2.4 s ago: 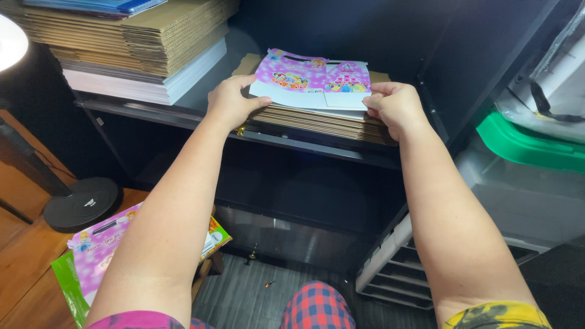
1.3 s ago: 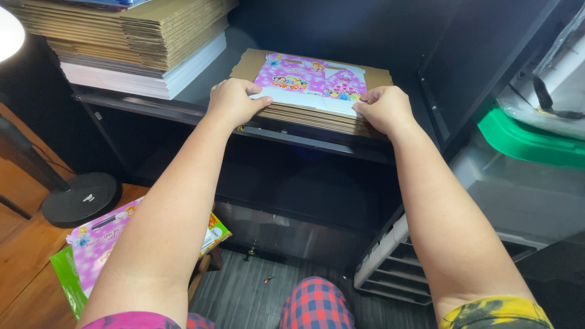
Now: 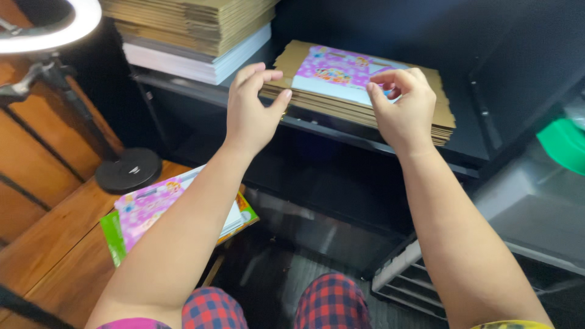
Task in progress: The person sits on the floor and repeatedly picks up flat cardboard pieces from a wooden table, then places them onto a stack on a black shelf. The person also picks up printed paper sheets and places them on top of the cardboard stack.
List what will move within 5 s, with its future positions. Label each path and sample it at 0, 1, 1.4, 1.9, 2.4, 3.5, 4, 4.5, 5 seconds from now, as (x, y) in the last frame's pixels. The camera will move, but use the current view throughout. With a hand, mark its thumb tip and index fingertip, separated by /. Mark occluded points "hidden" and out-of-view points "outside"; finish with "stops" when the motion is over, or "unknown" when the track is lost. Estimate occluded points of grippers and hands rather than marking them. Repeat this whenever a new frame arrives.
pink princess-print flat gift box: (157, 208) (179, 216) (176, 214) (178, 214) (176, 212) (180, 199) (200, 182) (282, 124) (363, 52)
left hand: (287, 98)/(280, 82) (149, 252)/(122, 244) (150, 256)/(125, 246) (147, 254)/(127, 244) (141, 250)/(124, 238) (145, 245)/(123, 232) (158, 247)/(135, 233) (240, 203)/(210, 166) (309, 97)/(288, 61)
right hand: (374, 92)/(375, 84) (230, 216)/(239, 200) (227, 222)/(240, 201) (227, 222)/(239, 201) (226, 222)/(239, 201) (232, 214)/(242, 196) (265, 196)/(265, 177) (361, 154)/(364, 131) (424, 99)/(435, 79)

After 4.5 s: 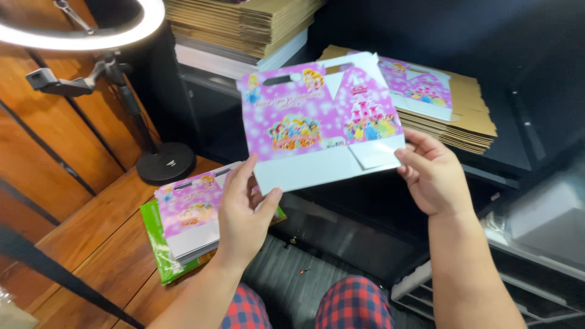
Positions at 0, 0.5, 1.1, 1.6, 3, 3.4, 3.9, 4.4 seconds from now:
pink princess-print flat gift box: (322, 123) (406, 58) (400, 68) (396, 81) (380, 85) stops
pink princess-print flat gift box: (197, 212) (197, 212) (197, 212) (197, 212) (197, 212) (197, 212) (209, 208) (202, 208)
left hand: (279, 196)/(253, 159) (349, 99)/(331, 64) (355, 85)/(344, 61) (352, 94)/(341, 78) (228, 164)/(216, 149) (181, 231)/(166, 222) (188, 239)/(164, 229) (186, 238)/(162, 227)
right hand: (396, 157)/(400, 134) (465, 105)/(476, 86) (439, 100)/(454, 87) (439, 115)/(452, 105) (374, 148)/(372, 133) (301, 192)/(300, 181) (255, 215)/(266, 192) (250, 216)/(267, 194)

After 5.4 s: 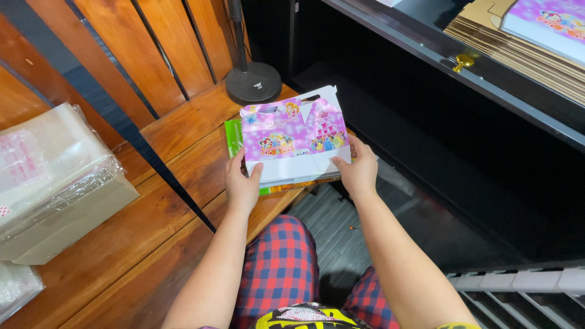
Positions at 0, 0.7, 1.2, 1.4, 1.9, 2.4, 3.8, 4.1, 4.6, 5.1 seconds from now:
pink princess-print flat gift box: (295, 137) (295, 135) (301, 121) (320, 106) (542, 14) outside (559, 38) (554, 37) (553, 36) (552, 25)
left hand: (263, 167)/(243, 149) (259, 162)/(242, 149) (261, 159)/(242, 139) (277, 153)/(249, 123) (478, 96)/(451, 13) outside (540, 40)/(522, 17) (541, 42)/(521, 19) (542, 37)/(529, 11) (367, 133)/(367, 117)
right hand: (332, 162)/(350, 139) (342, 155)/(349, 138) (357, 154)/(366, 135) (390, 149)/(403, 125) outside outside outside outside outside (557, 108)/(563, 102)

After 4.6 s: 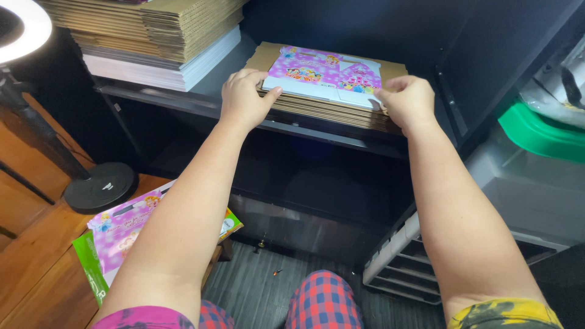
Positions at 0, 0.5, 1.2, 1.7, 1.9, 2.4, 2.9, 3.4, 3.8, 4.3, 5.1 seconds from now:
pink princess-print flat gift box: (123, 230) (123, 230) (151, 234) (140, 236) (137, 238) (127, 241) (126, 241) (125, 242) (113, 245) (125, 239) (118, 235)
left hand: (285, 91)/(272, 76) (204, 196)/(195, 183) (126, 278)/(107, 272) (126, 273)/(100, 265) (124, 273)/(98, 264) (122, 274)/(94, 266) (121, 275)/(94, 266) (122, 275)/(95, 268) (107, 279)/(78, 272) outside (58, 314)/(81, 310)
right hand: (379, 98)/(386, 90) (310, 132)/(311, 127) (233, 224)/(235, 217) (204, 231)/(218, 209) (205, 231)/(216, 209) (206, 233)/(217, 212) (207, 233)/(218, 212) (206, 232)/(218, 210) (212, 228)/(218, 211) (207, 253)/(197, 229) (203, 234)/(194, 228)

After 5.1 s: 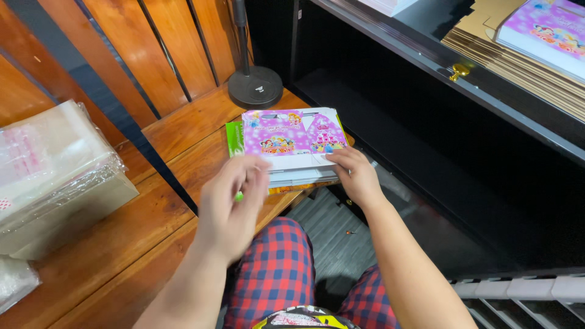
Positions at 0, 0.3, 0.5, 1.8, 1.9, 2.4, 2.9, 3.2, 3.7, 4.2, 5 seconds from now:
pink princess-print flat gift box: (294, 140) (296, 139) (298, 143) (432, 75) (476, 58) (577, 14) (554, 31) (544, 46) (537, 52) (537, 52) (544, 39)
left hand: (258, 185)/(265, 190) (247, 159)/(246, 164) (253, 162)/(241, 158) (362, 139)/(350, 99) (407, 120)/(400, 75) (544, 48)/outside (540, 45)/(536, 8) (533, 50)/(523, 22) (527, 58)/(515, 33) (530, 57)/(515, 36) (387, 122)/(385, 105)
right hand: (334, 170)/(328, 161) (337, 167)/(330, 158) (344, 171)/(337, 158) (563, 148)/outside outside outside outside outside outside outside (554, 108)/(564, 96)

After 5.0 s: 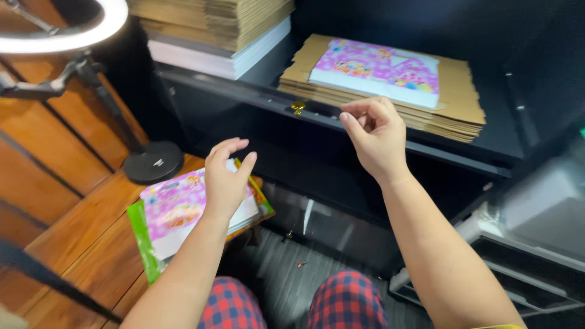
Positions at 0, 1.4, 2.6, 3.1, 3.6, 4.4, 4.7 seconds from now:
pink princess-print flat gift box: (187, 207) (187, 210) (183, 209) (181, 207) (180, 202) (188, 163) (234, 118)
left hand: (252, 161)/(246, 149) (167, 241)/(147, 231) (161, 235)/(154, 231) (162, 235)/(151, 230) (160, 236)/(148, 227) (159, 217)/(146, 201) (201, 170)/(180, 143)
right hand: (347, 119)/(348, 110) (235, 216)/(253, 192) (234, 213)/(252, 192) (233, 214)/(251, 192) (234, 208)/(247, 192) (273, 176)/(273, 157) (333, 141)/(338, 115)

